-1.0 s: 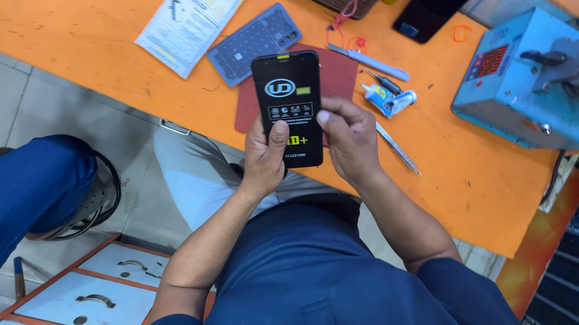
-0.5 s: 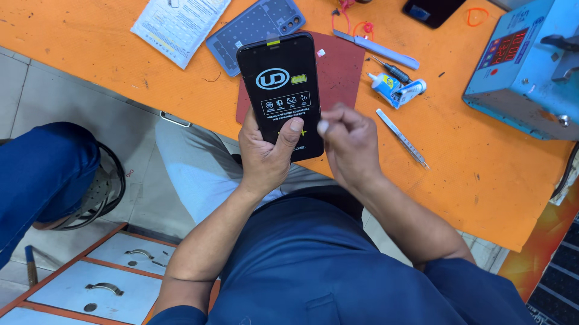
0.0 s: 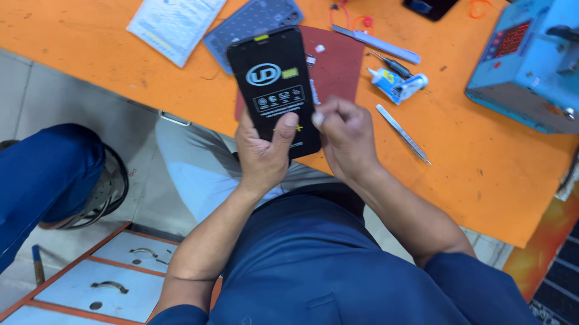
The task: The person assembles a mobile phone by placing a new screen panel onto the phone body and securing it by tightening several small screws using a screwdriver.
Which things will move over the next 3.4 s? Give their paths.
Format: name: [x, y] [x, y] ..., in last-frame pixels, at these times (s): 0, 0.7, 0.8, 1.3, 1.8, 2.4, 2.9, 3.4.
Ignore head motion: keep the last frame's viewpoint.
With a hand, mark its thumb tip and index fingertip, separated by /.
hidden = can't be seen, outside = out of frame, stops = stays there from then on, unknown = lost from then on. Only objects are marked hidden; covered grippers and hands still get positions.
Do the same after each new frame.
black phone with new UD-branded screen panel: [275, 94] [269, 94] [265, 91] [263, 87] [266, 88] [271, 93] [273, 93] [280, 108]
left hand: [294, 117]/[284, 96] [288, 116]/[277, 96] [280, 112]/[267, 93] [292, 119]/[273, 95] [298, 118]/[275, 90] [308, 121]/[281, 92] [297, 118]/[276, 92] [224, 85]/[299, 71]
right hand: [315, 114]/[317, 115] [309, 105]/[308, 100] [308, 123]/[307, 118] [311, 117]/[310, 116] [312, 118]/[312, 117] [318, 101]/[313, 121] [315, 133]/[308, 121] [322, 142]/[315, 123]

